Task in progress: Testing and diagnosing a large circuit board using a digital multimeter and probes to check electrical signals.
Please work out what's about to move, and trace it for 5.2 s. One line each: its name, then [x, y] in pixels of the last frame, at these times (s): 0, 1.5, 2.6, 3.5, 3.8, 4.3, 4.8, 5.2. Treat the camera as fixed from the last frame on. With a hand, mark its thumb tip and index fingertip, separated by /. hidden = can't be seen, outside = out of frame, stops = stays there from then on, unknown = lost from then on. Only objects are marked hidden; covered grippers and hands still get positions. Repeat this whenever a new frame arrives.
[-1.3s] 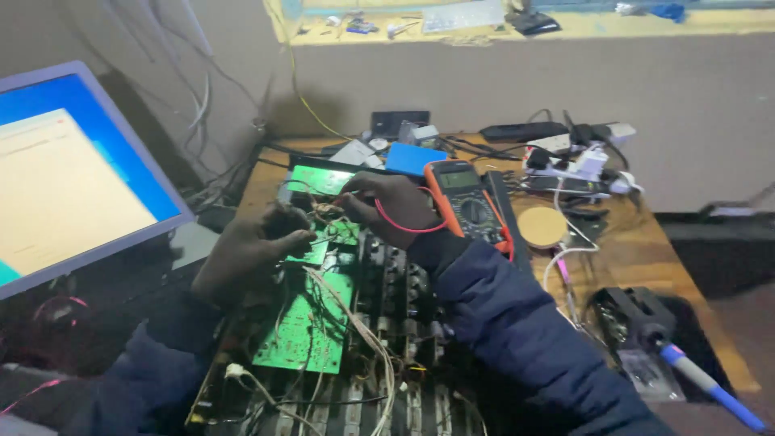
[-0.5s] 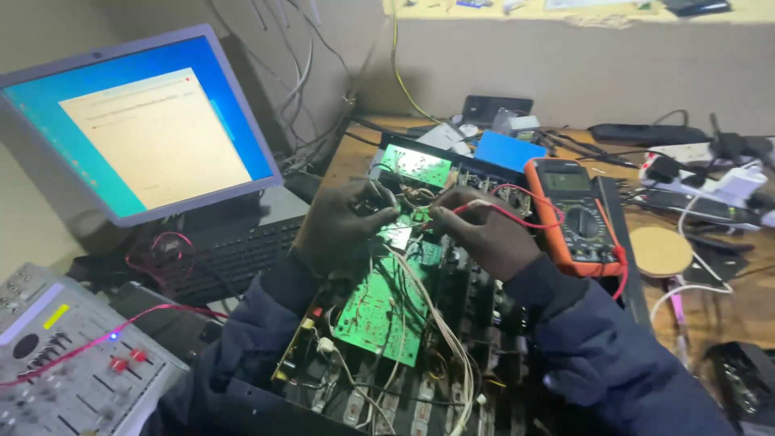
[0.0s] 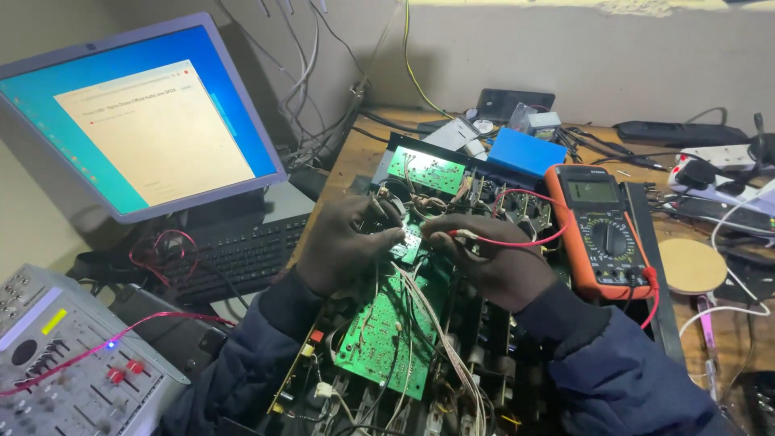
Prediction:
black multimeter probe: [390, 214] [391, 219] [385, 228] stops

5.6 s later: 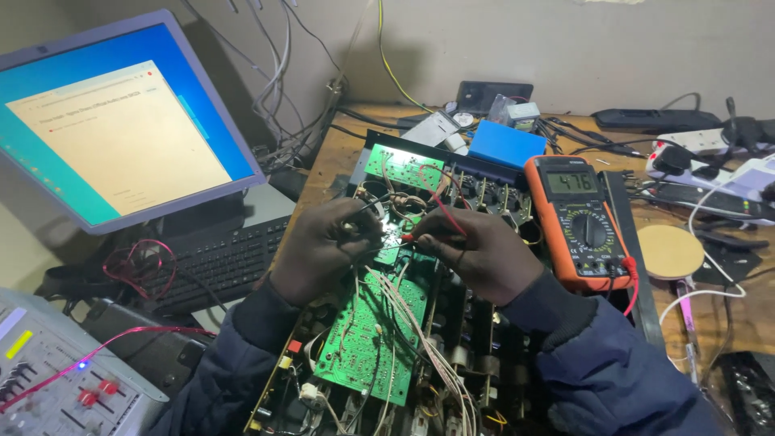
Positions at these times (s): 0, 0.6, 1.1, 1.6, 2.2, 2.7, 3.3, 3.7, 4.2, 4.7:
right hand: [419, 241]/[413, 235] [415, 244]/[405, 245] [415, 251]/[404, 238] [417, 250]/[402, 238] [422, 250]/[407, 233] [427, 251]/[410, 225] [440, 257]/[405, 225] [438, 255]/[405, 223] [444, 260]/[403, 227] [440, 253]/[406, 223]

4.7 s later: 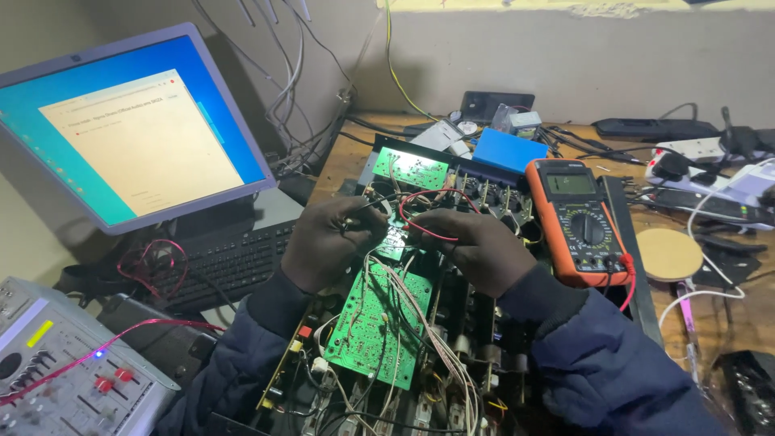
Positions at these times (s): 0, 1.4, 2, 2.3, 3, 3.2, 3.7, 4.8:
red multimeter probe: [426, 230] [468, 278] [475, 278] [482, 278] [489, 283] [492, 258] [511, 261] [459, 275]
black multimeter probe: [358, 224] [378, 265] [356, 248] [386, 253] [377, 226] [371, 244] [393, 254] [383, 246]
left hand: [381, 229]/[393, 223] [408, 273]/[419, 263] [393, 266]/[400, 268] [407, 279]/[418, 271] [392, 248]/[398, 247] [393, 268]/[401, 261] [410, 282]/[397, 290] [406, 265]/[402, 264]
right hand: [444, 247]/[412, 217] [451, 274]/[442, 275] [458, 288]/[438, 271] [457, 279]/[445, 281] [476, 267]/[458, 295] [485, 253]/[457, 255] [484, 251]/[466, 247] [438, 277]/[436, 283]

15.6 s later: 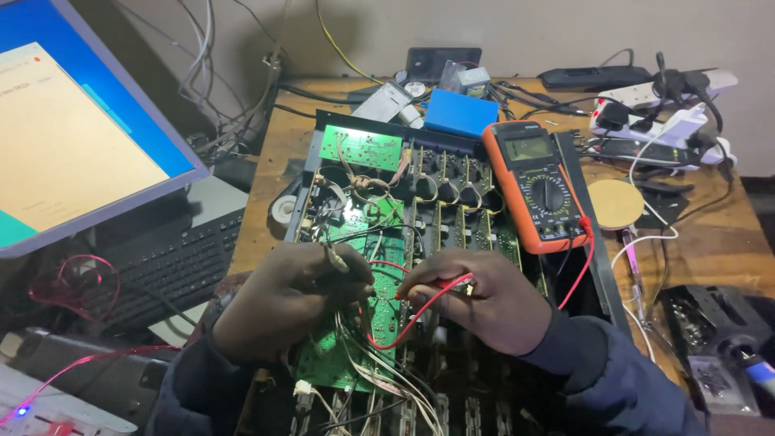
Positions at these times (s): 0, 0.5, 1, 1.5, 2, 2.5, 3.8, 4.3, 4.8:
black multimeter probe: [345, 270] [344, 269] [357, 266] [358, 265] [359, 262] [359, 264] [361, 265] stops
left hand: [369, 293]/[371, 288] [369, 293]/[372, 289] [382, 285]/[379, 283] [380, 279]/[381, 278] [381, 275]/[383, 271] [381, 278]/[386, 274] [381, 283]/[379, 280] [383, 291]/[379, 284] [383, 294]/[381, 288]
right hand: [415, 290]/[402, 293] [412, 288]/[404, 292] [419, 288]/[424, 292] [420, 286]/[420, 286] [418, 285]/[418, 285] [418, 283]/[418, 287] [416, 297]/[418, 303] [414, 303]/[415, 302] [411, 308]/[409, 304]

